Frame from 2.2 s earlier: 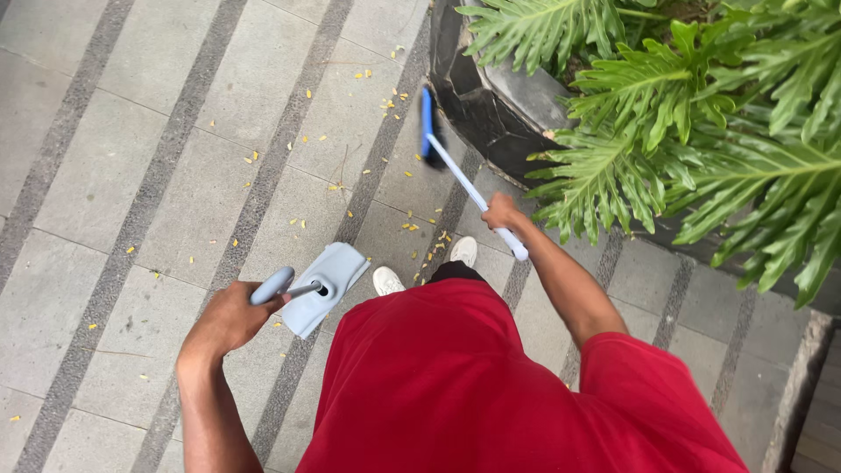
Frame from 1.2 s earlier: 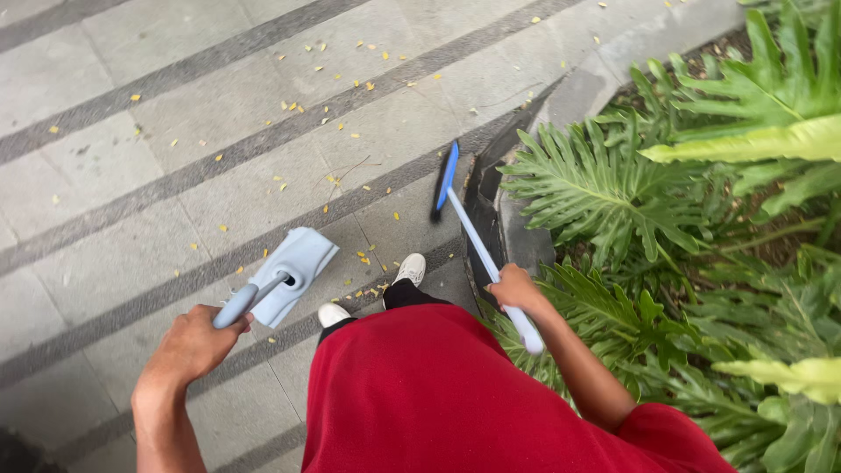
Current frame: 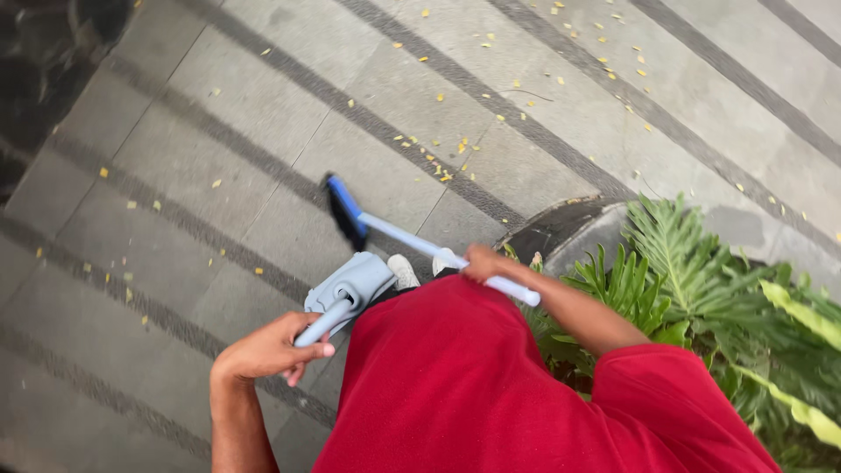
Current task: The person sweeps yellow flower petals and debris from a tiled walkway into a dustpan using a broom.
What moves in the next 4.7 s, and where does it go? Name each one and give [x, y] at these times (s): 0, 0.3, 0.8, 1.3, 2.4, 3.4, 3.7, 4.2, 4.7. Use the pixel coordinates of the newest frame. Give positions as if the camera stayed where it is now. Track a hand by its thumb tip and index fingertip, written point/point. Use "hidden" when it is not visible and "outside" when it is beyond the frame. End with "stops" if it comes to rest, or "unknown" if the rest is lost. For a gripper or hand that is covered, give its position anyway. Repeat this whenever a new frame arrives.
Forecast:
blue broom with black bristles: [401, 235] [515, 170] [468, 238] [331, 301] [116, 411] [116, 340] [94, 273] outside outside
light blue long-handled dustpan: [346, 294] [343, 336] [340, 387] [297, 470] outside outside outside outside outside
left hand: [334, 350]/[323, 350] [325, 350]/[306, 384] [305, 431]/[304, 468] outside outside outside outside outside outside
right hand: [462, 273]/[466, 274] [554, 217]/[557, 212] [555, 255]/[557, 248] [431, 277]/[428, 276] [215, 365]/[214, 360] [178, 360]/[182, 344] [148, 328]/[154, 314] outside [14, 349]/[35, 337]

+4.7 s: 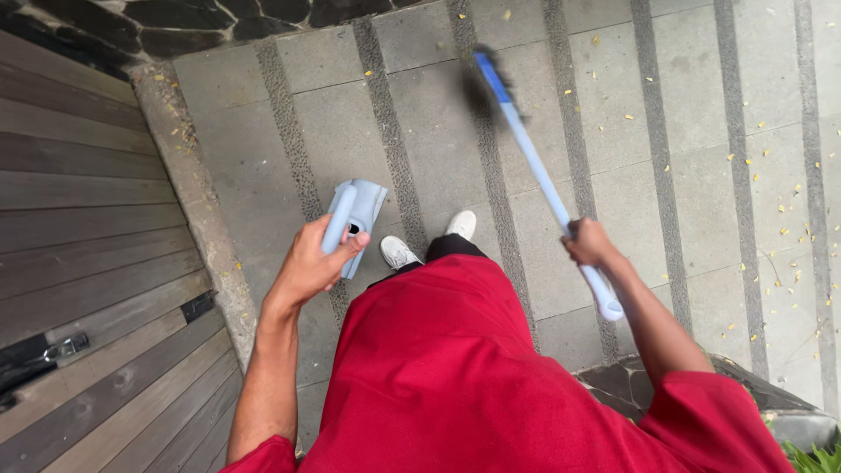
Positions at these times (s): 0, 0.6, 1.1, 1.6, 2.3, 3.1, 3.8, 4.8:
blue broom with black bristles: [536, 167] [486, 98] [654, 112] [699, 92] outside outside outside outside
light blue long-handled dustpan: [355, 223] [474, 124] [575, 32] outside outside outside outside outside
left hand: [365, 236]/[347, 246] [455, 159]/[437, 166] [559, 12]/[527, 23] outside outside outside outside outside
right hand: [563, 239]/[568, 236] [529, 134]/[517, 146] [657, 187]/[658, 192] [692, 156]/[693, 158] [680, 36]/[672, 40] [791, 28]/[783, 33] [759, 37]/[753, 42] [826, 83]/[821, 86]

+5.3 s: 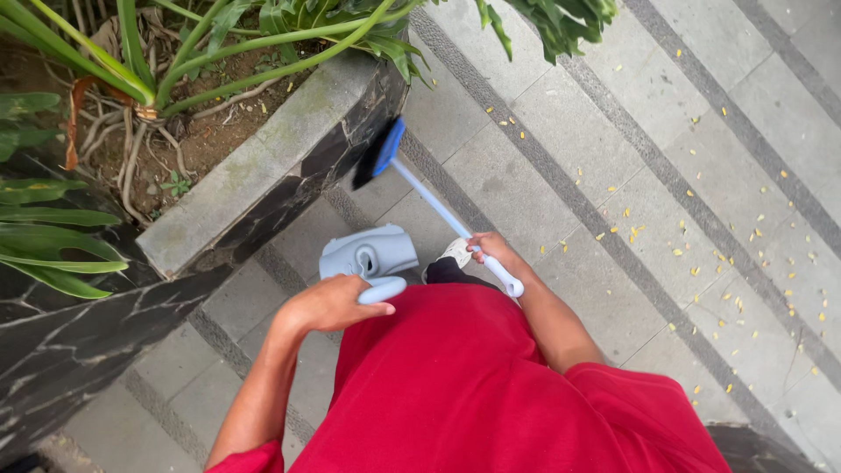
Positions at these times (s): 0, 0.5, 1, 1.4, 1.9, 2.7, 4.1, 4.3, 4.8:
blue broom with black bristles: [427, 196] [483, 124] [606, 148] [538, 127] [589, 74] outside [653, 146] [689, 149] outside
light blue long-handled dustpan: [368, 258] [393, 220] [427, 183] [459, 146] [498, 114] [645, 68] [670, 121] stops
left hand: [390, 308]/[372, 302] [447, 219]/[418, 226] [483, 124]/[453, 135] [528, 81]/[493, 87] [609, 18]/[567, 28] outside [803, 8]/outside [751, 55]/[764, 12] [630, 19]/[632, 28]
right hand: [466, 240]/[466, 241] [518, 183]/[520, 191] [610, 207]/[612, 210] [556, 185]/[554, 184] [604, 140]/[601, 140] [802, 222]/[799, 219] [625, 192]/[613, 195] [659, 193]/[658, 195] [703, 2]/[695, 6]

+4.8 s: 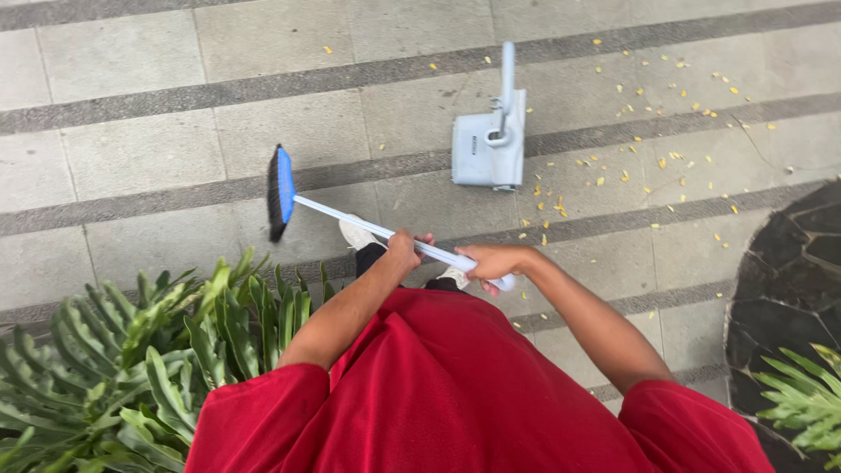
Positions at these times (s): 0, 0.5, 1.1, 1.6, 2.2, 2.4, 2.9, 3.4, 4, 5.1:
blue broom with black bristles: [348, 218] [375, 99] [270, 39] outside outside outside outside outside outside outside
left hand: [411, 232]/[419, 233] [430, 142]/[424, 146] [341, 84]/[344, 88] [446, 4]/[448, 10] outside outside outside outside outside outside
right hand: [465, 278]/[459, 270] [401, 183]/[408, 189] [323, 83]/[329, 85] outside outside outside outside outside outside outside

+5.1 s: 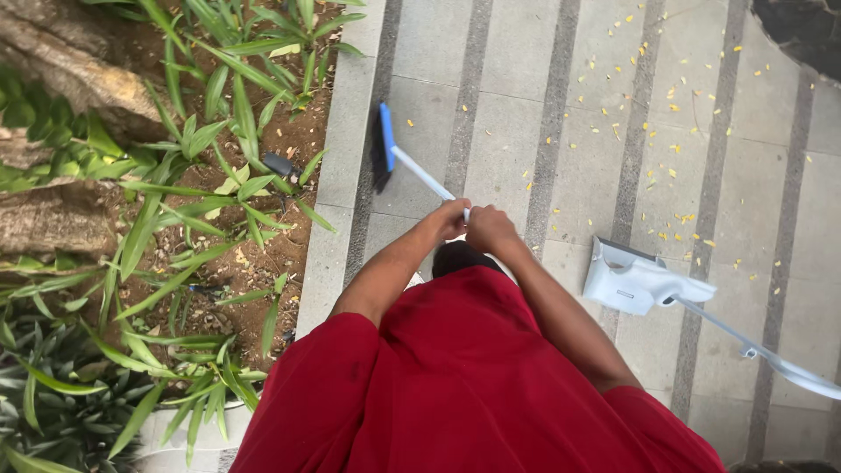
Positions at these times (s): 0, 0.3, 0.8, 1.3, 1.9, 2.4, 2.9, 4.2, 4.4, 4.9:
blue broom with black bristles: [418, 171] [488, 112] [520, 26] outside outside outside outside outside outside outside
left hand: [479, 203]/[479, 205] [520, 172]/[520, 176] [549, 92]/[548, 96] [493, 29]/[491, 40] outside/[506, 2] [518, 21]/[518, 26] [512, 41]/[512, 47] outside outside outside
right hand: [476, 225]/[479, 222] [516, 185]/[519, 183] [557, 75]/[556, 77] [503, 2]/[502, 7] outside outside [534, 4]/[532, 7] outside outside outside

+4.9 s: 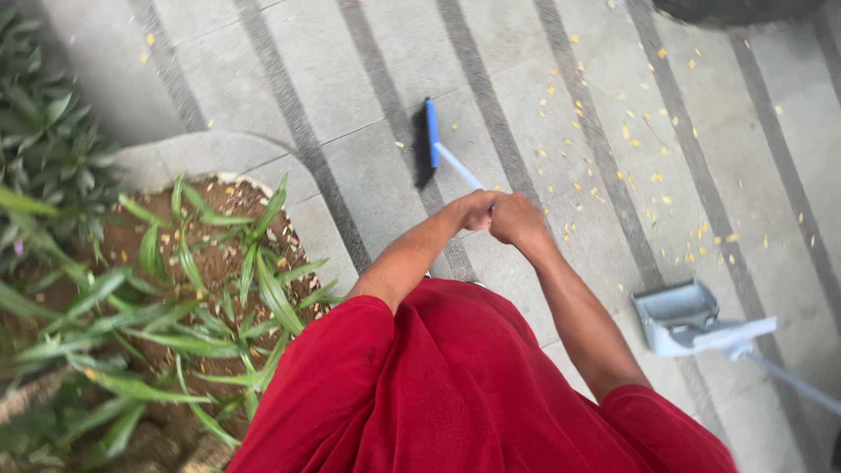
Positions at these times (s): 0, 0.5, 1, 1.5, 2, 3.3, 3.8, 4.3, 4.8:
blue broom with black bristles: [453, 162] [476, 208] [553, 202] [547, 266] [652, 364] [694, 380] [721, 379] [748, 399] [789, 404]
left hand: [506, 199]/[508, 203] [535, 260]/[538, 266] [587, 254]/[587, 259] [596, 322]/[596, 326] [645, 433]/[647, 443] [651, 434]/[645, 436] [677, 407]/[673, 405] [695, 435]/[695, 436] [747, 438]/[742, 439]
right hand: [504, 220]/[502, 214] [570, 298]/[559, 278] [603, 291]/[599, 289] [633, 371]/[633, 362] outside outside [713, 414]/[716, 414] outside outside

